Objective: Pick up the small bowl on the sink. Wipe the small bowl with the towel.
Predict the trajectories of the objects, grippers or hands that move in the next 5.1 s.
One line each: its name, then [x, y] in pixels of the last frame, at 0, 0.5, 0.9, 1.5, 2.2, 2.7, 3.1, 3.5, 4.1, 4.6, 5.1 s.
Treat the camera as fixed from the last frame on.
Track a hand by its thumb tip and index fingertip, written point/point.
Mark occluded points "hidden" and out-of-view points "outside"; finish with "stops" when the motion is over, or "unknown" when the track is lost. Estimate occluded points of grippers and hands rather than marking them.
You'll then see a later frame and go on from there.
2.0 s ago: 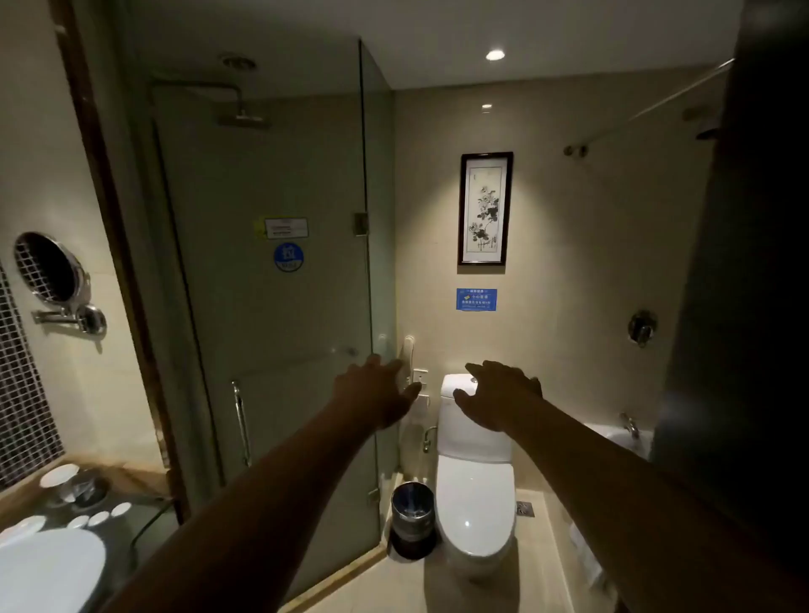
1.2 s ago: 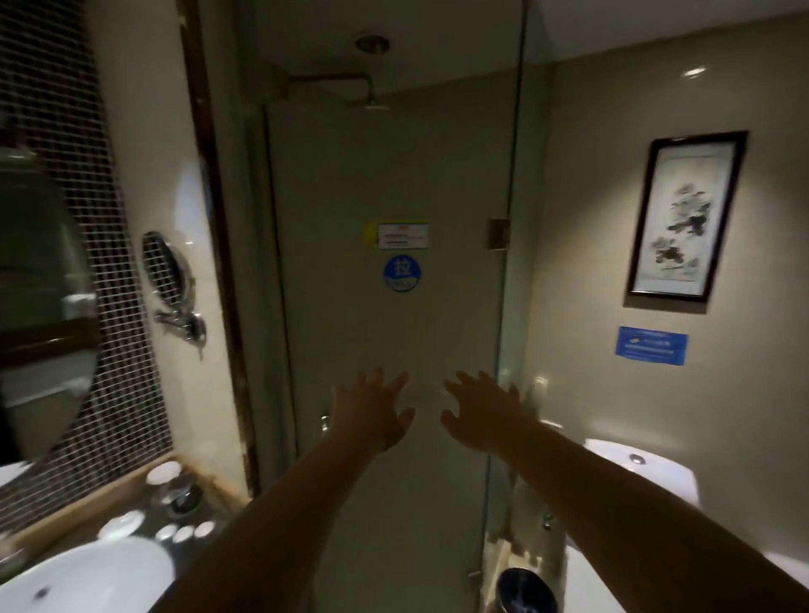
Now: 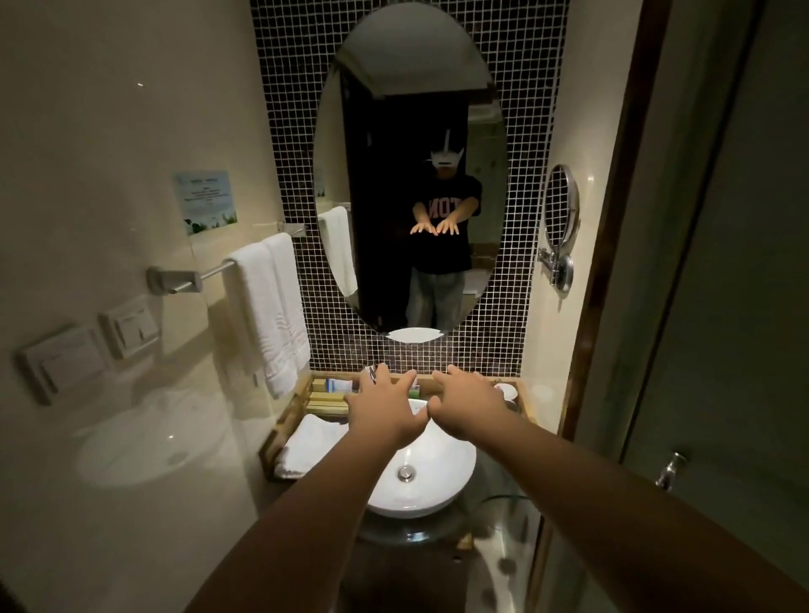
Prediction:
small white scalloped bowl: [465, 411] [465, 411] [465, 411] [465, 411] [465, 411] [465, 411] [465, 411] [460, 412] [436, 384] [401, 399] [386, 405]
left hand: [432, 402]/[413, 367] [415, 373]/[404, 349] [412, 351]/[405, 332] [414, 338]/[410, 322] [407, 342]/[404, 333] [430, 379]/[432, 372] [447, 396]/[447, 389] [447, 407]/[445, 400] [427, 392]/[426, 384] [381, 417]/[381, 415] [367, 416]/[366, 410]
right hand: [436, 401]/[434, 372] [427, 367]/[426, 343] [419, 339]/[423, 323] [424, 325]/[425, 314] [422, 338]/[426, 335] [451, 390]/[450, 377] [469, 412]/[465, 394] [473, 420]/[458, 399] [436, 397]/[436, 373] [419, 399]/[401, 385] [389, 415]/[383, 390]

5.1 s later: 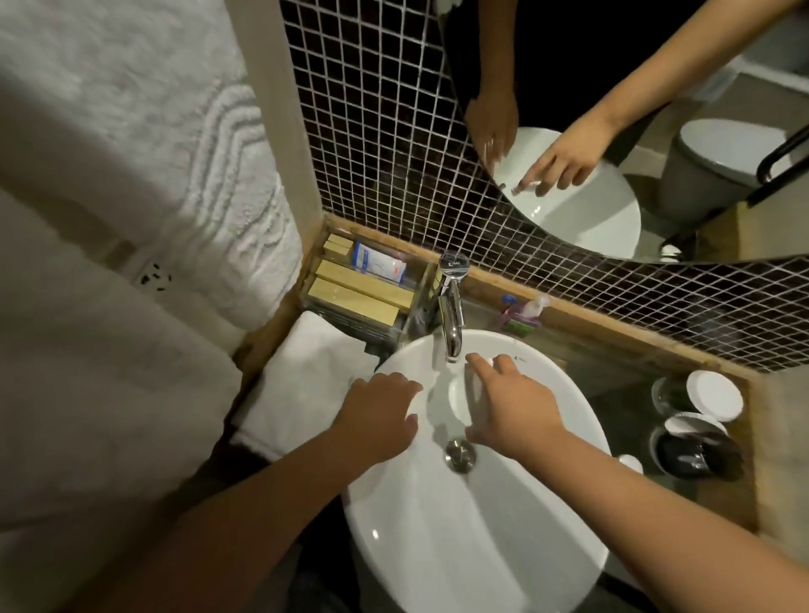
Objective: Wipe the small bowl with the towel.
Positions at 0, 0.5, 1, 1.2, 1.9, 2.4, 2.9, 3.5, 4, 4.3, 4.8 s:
small white scalloped bowl: [470, 397] [386, 422] [371, 429] [374, 423] [398, 381] [416, 350] [431, 379] [419, 400] [423, 382] [421, 392] [441, 401]
white hand towel: [303, 386] [303, 386] [319, 385] [321, 389] [397, 396] [406, 400] [403, 409] [389, 418] [391, 396] [395, 416] [398, 406]
left hand: [421, 409]/[420, 381] [330, 403]/[320, 376] [334, 388]/[295, 344] [326, 386]/[294, 346] [397, 417]/[391, 373] [414, 429]/[418, 369] [393, 435]/[421, 383] [387, 449]/[405, 390] [401, 437]/[403, 375] [398, 471]/[412, 403] [386, 437]/[406, 379]
right hand: [471, 434]/[471, 352] [370, 462]/[386, 388] [388, 401]/[385, 399] [394, 399]/[390, 392] [435, 397]/[431, 409] [453, 412]/[432, 370] [443, 374]/[434, 365] [425, 396]/[418, 390] [426, 387]/[417, 368] [425, 391]/[413, 375] [453, 392]/[439, 379]

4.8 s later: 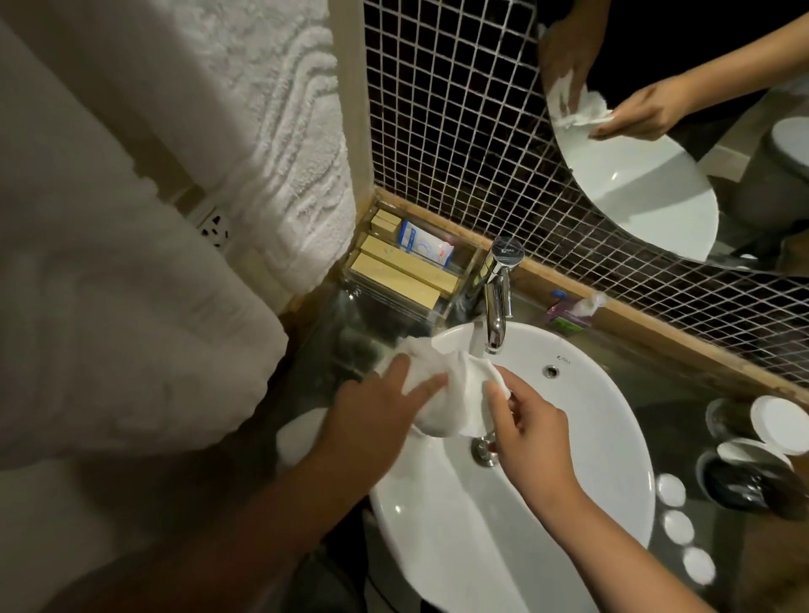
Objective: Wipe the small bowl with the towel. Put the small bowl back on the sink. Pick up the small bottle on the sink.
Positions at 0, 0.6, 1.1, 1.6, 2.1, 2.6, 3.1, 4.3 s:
small white scalloped bowl: [480, 392] [474, 400] [431, 412] [516, 404] [712, 392] [681, 401] [649, 397] [653, 396]
white hand towel: [432, 391] [335, 398] [341, 398] [326, 351] stops
left hand: [419, 420]/[447, 364] [335, 368]/[344, 331] [354, 380]/[360, 346] [506, 374]/[521, 358] [687, 362]/[702, 357] [668, 381]/[682, 381] [634, 378]/[639, 371] [682, 524]/[712, 497]
right hand: [495, 384]/[481, 368] [500, 390]/[490, 375] [455, 398]/[448, 387] [542, 394]/[535, 375] [760, 411]/[751, 388] [709, 402]/[705, 395] [673, 410]/[671, 399] [668, 535]/[704, 515]

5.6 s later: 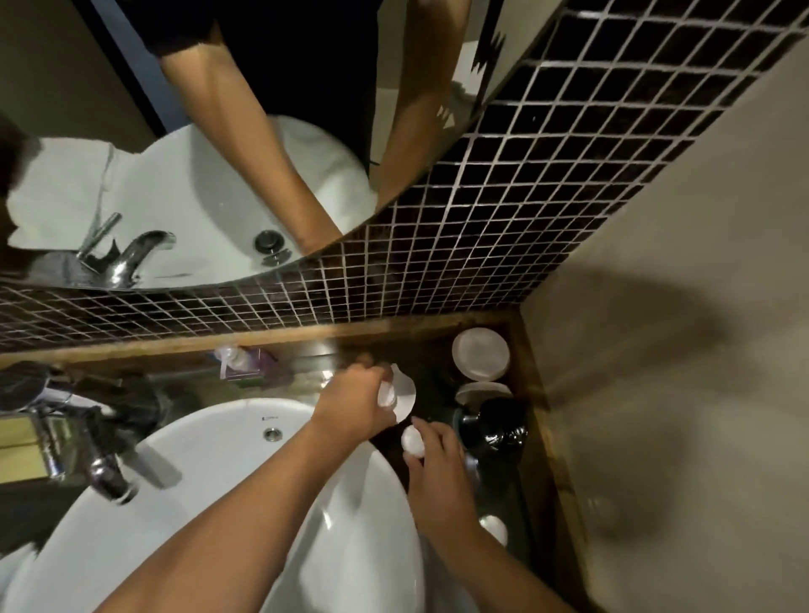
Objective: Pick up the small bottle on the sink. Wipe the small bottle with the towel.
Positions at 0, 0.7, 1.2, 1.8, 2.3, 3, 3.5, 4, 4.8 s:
tiny white cup: [413, 441] [380, 391] [378, 393] [385, 395] [385, 395] hidden hidden hidden hidden
tiny white cup: [493, 530] [493, 530] [493, 530] [493, 530] [484, 528] [378, 394] [381, 389] [386, 386] [374, 384]
left hand: [391, 413]/[392, 378] [360, 413]/[356, 393] [363, 420]/[374, 401] [430, 482]/[426, 450] [431, 528]/[420, 488] [337, 429]/[325, 403] [331, 427]/[328, 393] [368, 406]/[375, 379] [359, 418]/[364, 372]
right hand: [408, 454]/[413, 421] [373, 404]/[395, 365] [377, 417]/[395, 361] [441, 535]/[469, 475] [458, 557]/[459, 498] [371, 406]/[390, 361] [372, 395]/[399, 352] [382, 402]/[403, 383] [364, 430]/[395, 365]

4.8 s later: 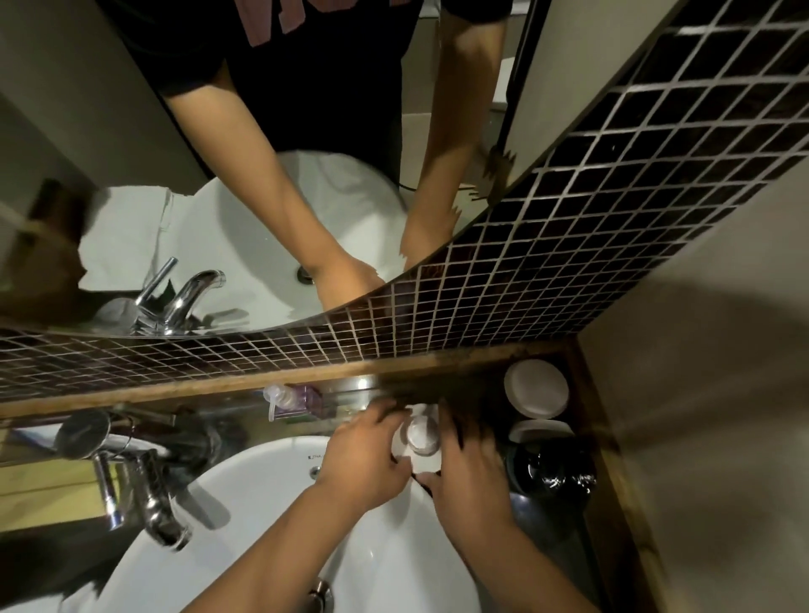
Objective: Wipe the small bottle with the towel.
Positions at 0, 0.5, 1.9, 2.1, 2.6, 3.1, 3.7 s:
left hand: [408, 459]/[411, 407] [431, 451]/[429, 412] [415, 446]/[415, 406] [416, 448]/[415, 407] [416, 445]/[414, 406] [415, 443]/[414, 415] [420, 451]/[415, 405]
right hand: [412, 470]/[444, 399] [428, 452]/[442, 405] [426, 440]/[439, 406] [421, 444]/[445, 419] [424, 453]/[444, 419] [433, 455]/[449, 426] [426, 460]/[450, 413]

